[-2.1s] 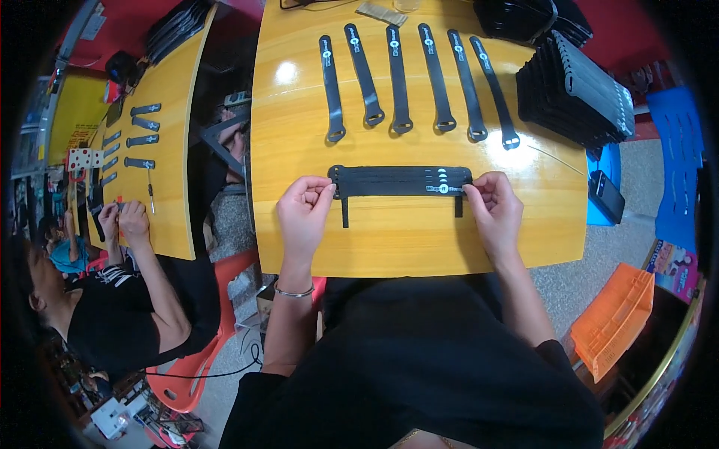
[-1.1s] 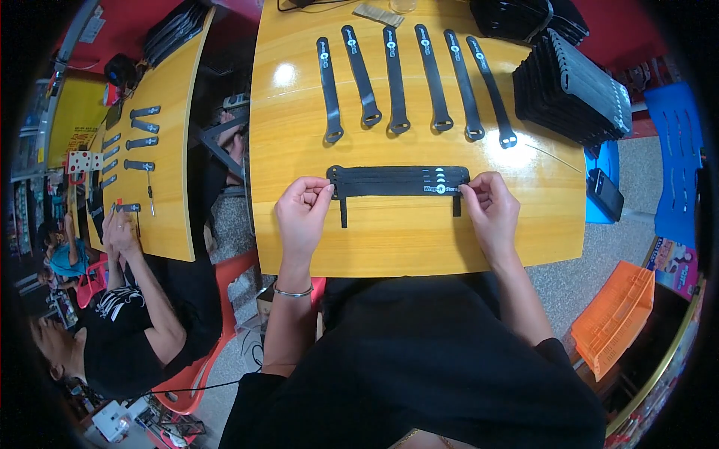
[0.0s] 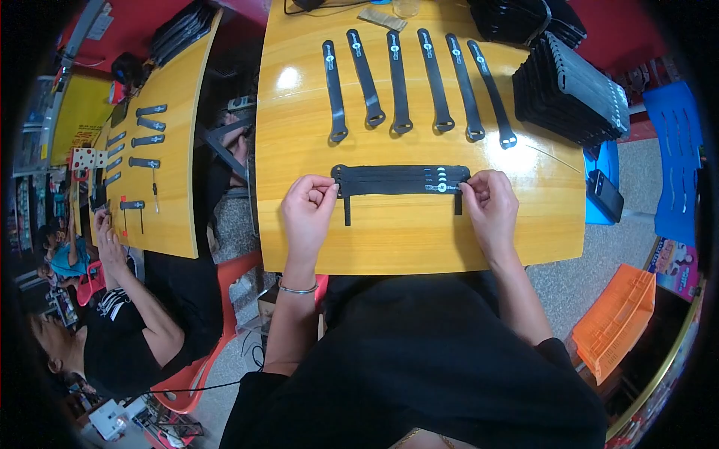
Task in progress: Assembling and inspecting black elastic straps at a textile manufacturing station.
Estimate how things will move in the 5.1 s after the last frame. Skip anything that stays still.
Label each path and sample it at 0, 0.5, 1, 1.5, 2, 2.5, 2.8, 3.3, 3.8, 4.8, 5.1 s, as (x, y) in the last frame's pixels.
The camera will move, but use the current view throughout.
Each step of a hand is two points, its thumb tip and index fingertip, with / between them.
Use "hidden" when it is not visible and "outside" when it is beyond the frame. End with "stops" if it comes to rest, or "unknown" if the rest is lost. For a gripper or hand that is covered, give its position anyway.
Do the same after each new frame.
black strap with white logo: (335, 92) (333, 91) (247, 132) (420, 210) (405, 199) (402, 191) stops
left hand: (337, 184)/(333, 182) (336, 113)/(285, 91) (259, 155)/(253, 155) (374, 214)/(382, 207) (344, 200)/(343, 189) (337, 189)/(334, 187) stops
right hand: (469, 182)/(478, 179) (475, 182)/(482, 180) (471, 185)/(478, 177) (475, 204)/(475, 194) (477, 194)/(476, 187) (474, 190)/(475, 184) (473, 188)/(475, 180) (472, 186)/(479, 180) stops

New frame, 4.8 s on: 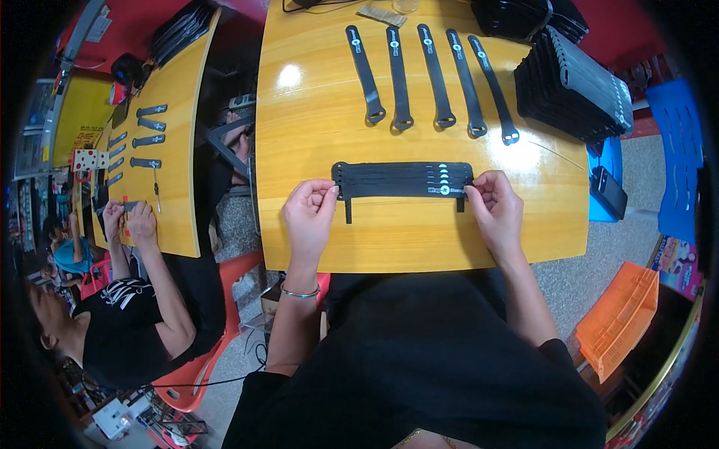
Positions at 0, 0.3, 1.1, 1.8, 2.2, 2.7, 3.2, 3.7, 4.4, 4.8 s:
black strap with white logo: (365, 75) (365, 75) (365, 75) (365, 75) (346, 76) (242, 141) (421, 211) (406, 202) (402, 196) (402, 196)
left hand: (338, 188)/(335, 184) (337, 188)/(335, 184) (338, 188)/(335, 185) (334, 170)/(315, 157) (358, 104)/(301, 77) (254, 151)/(243, 149) (370, 218)/(378, 207) (342, 204)/(342, 195) (336, 192)/(335, 188) (337, 192)/(335, 187)
right hand: (471, 184)/(481, 181) (471, 185)/(481, 182) (470, 185)/(482, 180) (486, 181)/(501, 163) (486, 182)/(497, 166) (481, 184)/(492, 166) (482, 200)/(481, 189) (478, 196)/(473, 187) (473, 193)/(476, 186) (473, 192)/(479, 185)

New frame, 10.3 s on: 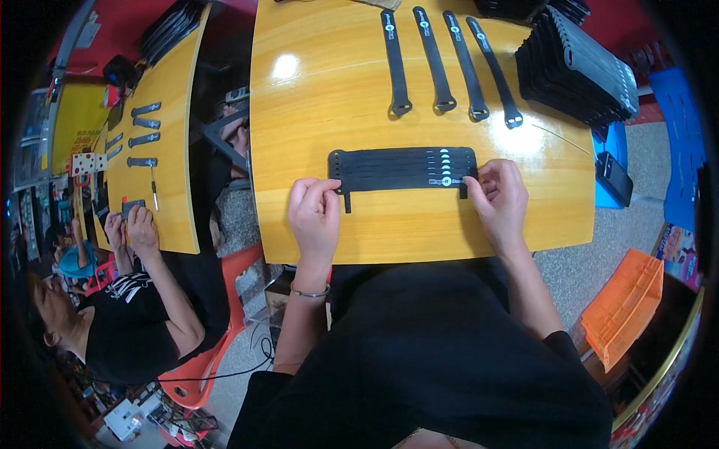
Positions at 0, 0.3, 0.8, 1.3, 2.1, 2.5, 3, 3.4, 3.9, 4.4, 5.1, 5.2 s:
black strap with white logo: (397, 63) (397, 63) (397, 63) (397, 63) (267, 120) (249, 137) (416, 199) (413, 198) (406, 192) stops
left hand: (331, 188)/(336, 182) (320, 185)/(317, 177) (351, 195)/(345, 180) (367, 165)/(355, 156) (272, 156)/(252, 148) (255, 171)/(248, 169) (360, 207)/(364, 205) (350, 207)/(352, 198) (339, 193)/(336, 186) (336, 187)/(334, 182) stops
right hand: (473, 176)/(488, 170) (478, 175)/(488, 172) (478, 175)/(486, 173) (479, 174)/(485, 171) (474, 176)/(481, 171) (468, 180)/(475, 172) (462, 191)/(454, 173) (485, 193)/(481, 183) (482, 185)/(487, 179) stops

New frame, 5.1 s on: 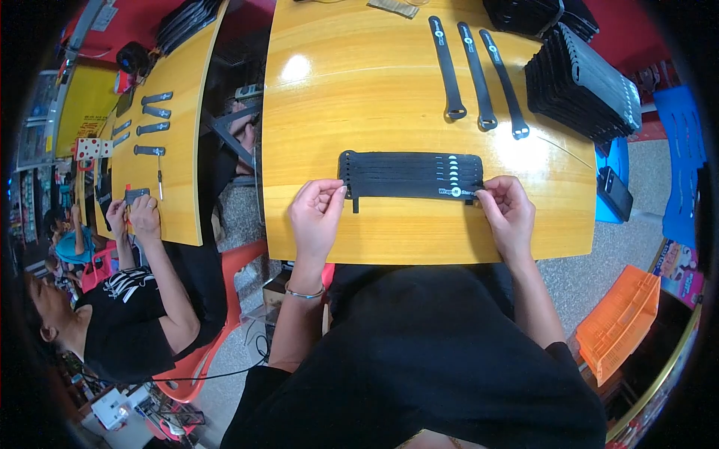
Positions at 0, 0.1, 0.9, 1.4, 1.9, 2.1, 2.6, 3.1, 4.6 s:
black strap with white logo: (447, 67) (447, 67) (447, 67) (447, 67) (447, 67) (447, 67) (447, 67) (447, 67) (434, 78)
right hand: (482, 190)/(490, 184) (482, 190)/(490, 184) (480, 190)/(491, 188) (480, 191)/(491, 188) (479, 190)/(491, 188) (479, 189)/(491, 188) (479, 189)/(491, 188) (479, 190)/(492, 186) (438, 89)/(450, 70)

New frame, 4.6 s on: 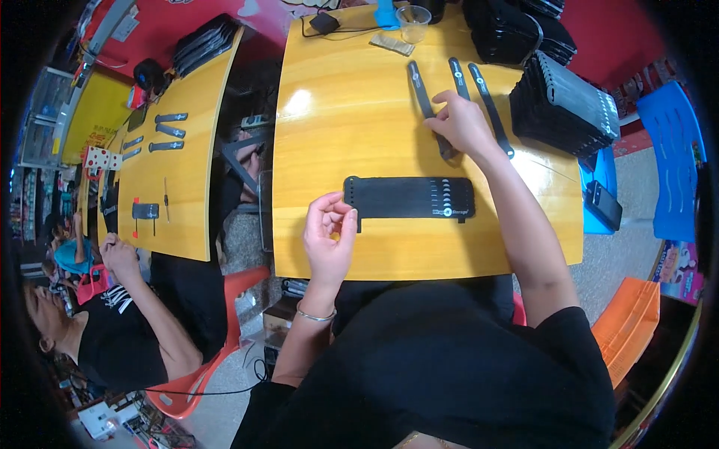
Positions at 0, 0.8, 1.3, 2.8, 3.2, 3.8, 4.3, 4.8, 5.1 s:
black strap with white logo: (428, 109) (430, 233) (412, 226) (409, 216) stops
left hand: (356, 210)/(342, 191) (377, 240)/(375, 229) (351, 229)/(350, 220) (349, 213)/(346, 210) stops
right hand: (432, 119)/(442, 101) (488, 223)/(491, 216) (476, 224)/(476, 218) (477, 214)/(480, 211) stops

